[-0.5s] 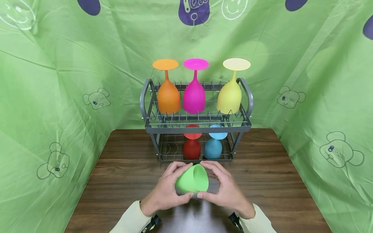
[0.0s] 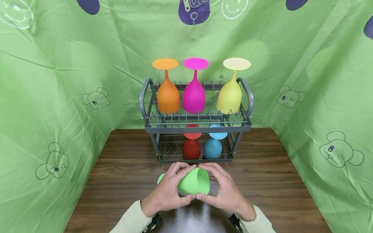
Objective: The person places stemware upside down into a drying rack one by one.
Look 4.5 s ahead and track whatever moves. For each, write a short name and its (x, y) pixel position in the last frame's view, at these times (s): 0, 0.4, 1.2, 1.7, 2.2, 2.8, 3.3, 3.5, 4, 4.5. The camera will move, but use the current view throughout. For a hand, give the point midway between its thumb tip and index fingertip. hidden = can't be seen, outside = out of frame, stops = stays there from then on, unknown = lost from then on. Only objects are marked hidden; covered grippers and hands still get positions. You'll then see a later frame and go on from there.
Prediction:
green plastic wine glass: (192, 181) (192, 179) (192, 170) (191, 169) (189, 169) (179, 164) (173, 155) (171, 153) (172, 150) (172, 148)
left hand: (195, 183) (190, 180) (180, 185) (179, 173) (181, 171) (172, 166) (166, 157) (166, 154) (171, 151) (172, 147)
right hand: (197, 182) (200, 178) (205, 169) (205, 169) (204, 170) (211, 165) (219, 159) (224, 156) (232, 152) (232, 152)

